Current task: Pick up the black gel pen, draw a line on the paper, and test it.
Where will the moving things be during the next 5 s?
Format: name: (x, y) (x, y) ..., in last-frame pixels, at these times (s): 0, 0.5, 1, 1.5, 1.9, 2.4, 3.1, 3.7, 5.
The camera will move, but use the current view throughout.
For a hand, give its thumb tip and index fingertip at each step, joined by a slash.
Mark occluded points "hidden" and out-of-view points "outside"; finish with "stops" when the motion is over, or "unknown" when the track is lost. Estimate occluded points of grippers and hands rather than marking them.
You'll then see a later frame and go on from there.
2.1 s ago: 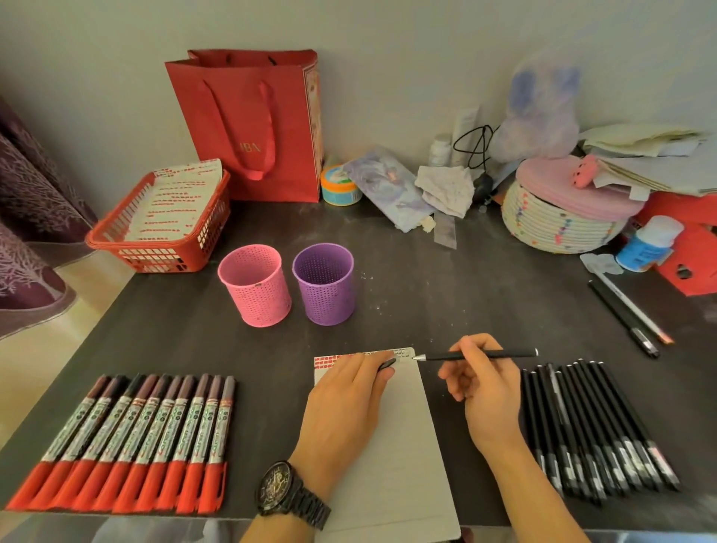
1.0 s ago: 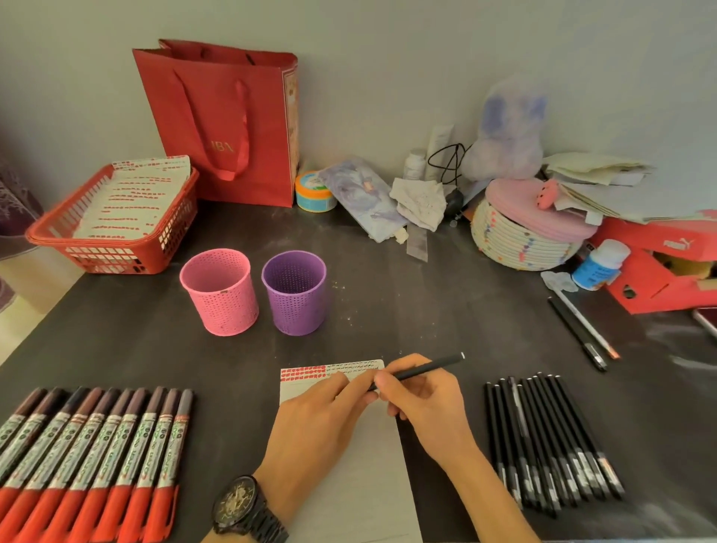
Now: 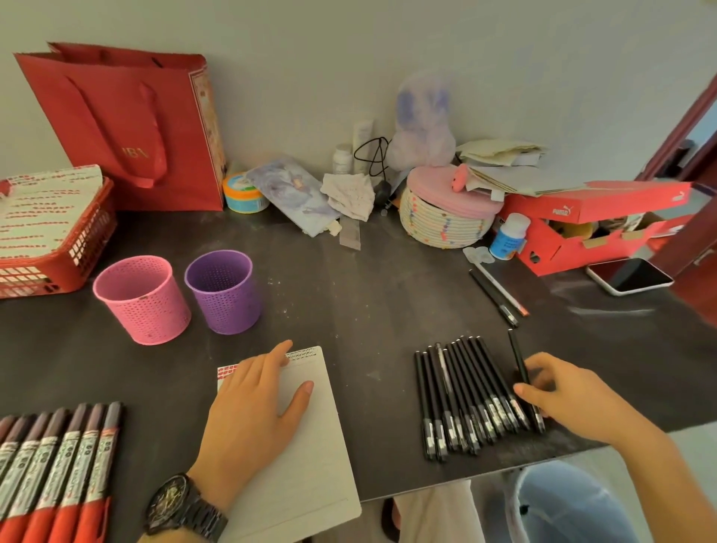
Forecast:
black gel pen: (493, 298) (493, 298) (487, 292) (417, 307) (339, 371) (341, 375) (360, 336) (370, 337) (368, 339)
left hand: (308, 382)/(288, 340) (315, 392)/(301, 366) (309, 386)/(306, 368) (309, 385)/(305, 368) (318, 392)/(314, 375) (319, 389)/(295, 410) (319, 410)/(286, 404) (308, 397)/(277, 402) (309, 396)/(279, 403)
right hand: (513, 387)/(519, 366) (507, 369)/(506, 360) (487, 308)/(496, 296) (415, 310)/(405, 291) (310, 385)/(307, 377) (318, 384)/(312, 383) (340, 321)/(330, 332) (346, 334)/(351, 356) (344, 336)/(349, 359)

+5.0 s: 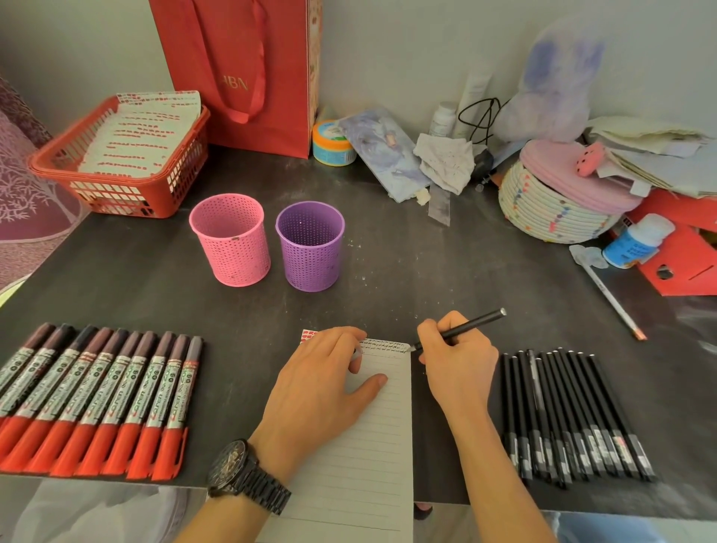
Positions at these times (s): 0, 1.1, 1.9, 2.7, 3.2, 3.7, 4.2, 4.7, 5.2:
black gel pen: (458, 330) (479, 335) (462, 366) (440, 359) (424, 360) (440, 356) (672, 376) (636, 418) (631, 418)
left hand: (385, 376)/(352, 376) (363, 352)/(364, 359) (366, 354)/(363, 345) (368, 358)/(373, 342) (372, 367)/(374, 349) (374, 375)/(375, 333) (369, 373)/(371, 347) stops
right hand: (428, 320)/(432, 346) (462, 305)/(443, 320) (440, 355)/(428, 350) (420, 347)/(415, 355) (398, 352)/(395, 353) (405, 349)/(409, 340) (648, 382)/(660, 395) (627, 417)/(635, 415) (630, 372)/(641, 386)

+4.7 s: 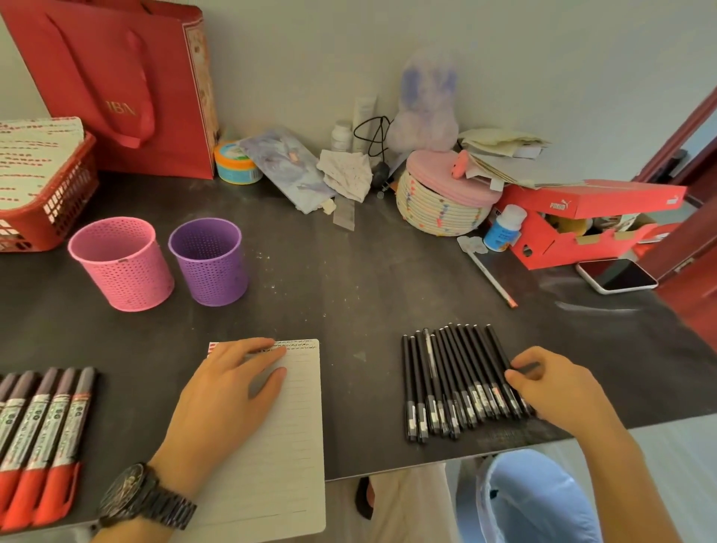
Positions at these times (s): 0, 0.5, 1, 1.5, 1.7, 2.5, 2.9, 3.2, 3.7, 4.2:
grey pen with orange cap: (493, 279) (493, 279) (487, 276) (426, 292) (369, 355) (346, 372) (424, 324) (358, 313) stops
left hand: (280, 372)/(281, 349) (280, 370)/(282, 346) (280, 372)/(279, 351) (286, 373)/(286, 348) (294, 390)/(296, 348) (321, 390)/(276, 439) (315, 359)/(285, 357) (308, 377)/(281, 370) (305, 377)/(270, 371) (306, 377)/(270, 372)
right hand: (504, 371)/(510, 368) (501, 332)/(512, 343) (485, 283)/(496, 276) (411, 297)/(414, 295) (360, 358)/(357, 361) (336, 362)/(312, 385) (394, 281)/(393, 300) (324, 290)/(321, 309) (322, 310)/(329, 329) (324, 311)/(331, 332)

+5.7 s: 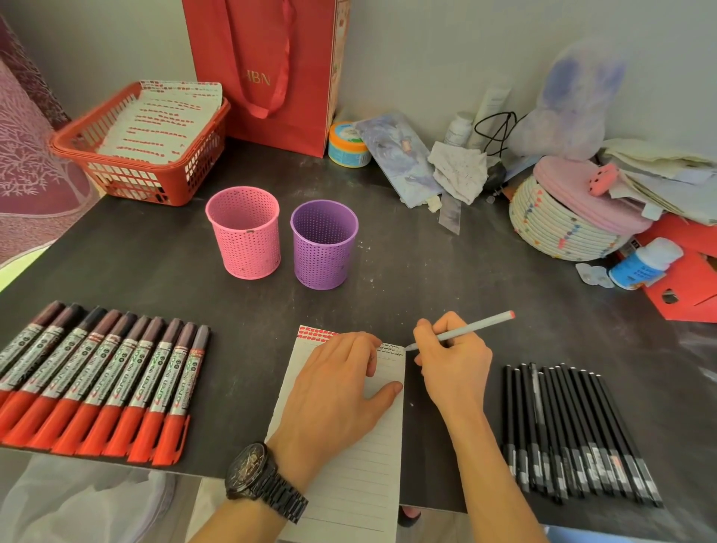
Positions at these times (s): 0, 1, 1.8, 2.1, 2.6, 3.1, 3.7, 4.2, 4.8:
grey pen with orange cap: (460, 331) (457, 330) (478, 338) (486, 392) (592, 419) (586, 428) (562, 421) (528, 416) (590, 485)
left hand: (401, 388)/(377, 375) (403, 384)/(376, 383) (398, 375)/(369, 362) (378, 357)/(363, 366) (439, 366)/(461, 330) (469, 394)/(476, 360) (492, 411)/(498, 387) (476, 421)/(484, 400) (576, 446)/(574, 409)
right hand: (423, 319)/(425, 340) (422, 319)/(424, 341) (450, 308)/(437, 332) (457, 368)/(445, 367) (577, 408)/(541, 384) (572, 417)/(535, 399) (572, 419)/(513, 391) (516, 413)/(486, 390) (603, 541)/(606, 524)

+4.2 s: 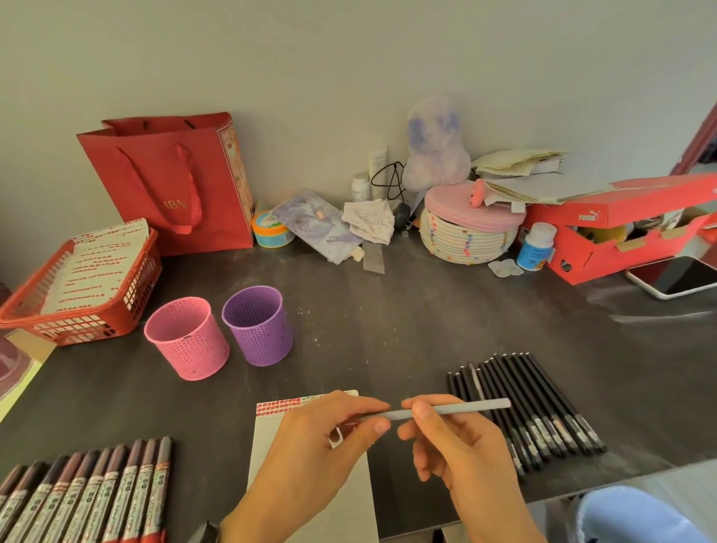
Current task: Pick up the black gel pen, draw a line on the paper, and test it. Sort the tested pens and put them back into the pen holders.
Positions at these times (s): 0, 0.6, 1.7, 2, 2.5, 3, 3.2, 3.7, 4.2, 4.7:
grey pen with orange cap: (431, 412) (502, 452) hidden hidden hidden hidden hidden hidden hidden hidden
bunch of black gel pens: (476, 392) (476, 392) (476, 392) (476, 392) (476, 392) (487, 421) (481, 424) (461, 391) (400, 334) (412, 357)
bunch of black gel pens: (538, 405) (538, 405) (538, 405) (538, 405) (538, 405) (539, 405) (533, 405) (522, 394) (511, 342) (495, 351)
left hand: (390, 432)/(397, 412) (471, 423)/(471, 393) (615, 409)/(617, 384) (618, 395)/(623, 375) (464, 390)/(430, 356) (513, 400)/(443, 366) (512, 400)/(445, 375) (457, 402)/(443, 378) (423, 317)/(413, 322) (437, 339)/(422, 348)
right hand: (419, 413)/(400, 403) (538, 499)/(528, 481) outside outside (711, 446)/(697, 446) (512, 386)/(548, 374) (498, 387)/(546, 380) (499, 390)/(517, 383) (478, 330)/(491, 341) (472, 330)/(474, 360)

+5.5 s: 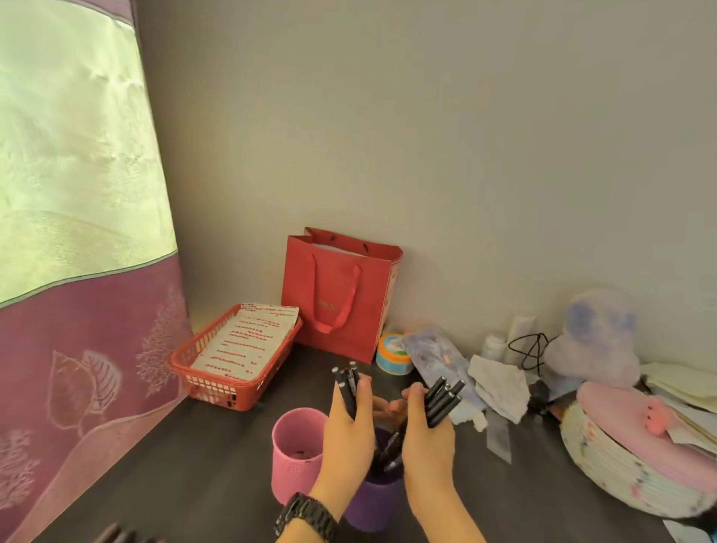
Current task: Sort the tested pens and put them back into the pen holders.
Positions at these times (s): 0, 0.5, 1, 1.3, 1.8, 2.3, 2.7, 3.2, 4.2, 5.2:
bunch of black gel pens: (351, 403) (377, 435) (370, 451) stops
bunch of black gel pens: (427, 416) (396, 441) (393, 454) stops
left hand: (366, 381)/(371, 385) (369, 412)/(385, 415) (332, 380)/(346, 362) (178, 445)/(191, 420) outside/(55, 542) outside outside outside outside outside
right hand: (412, 385)/(398, 396) (410, 406)/(390, 416) (426, 422)/(430, 406) (403, 522)/(408, 504) outside outside/(243, 538) outside/(226, 537) outside outside outside

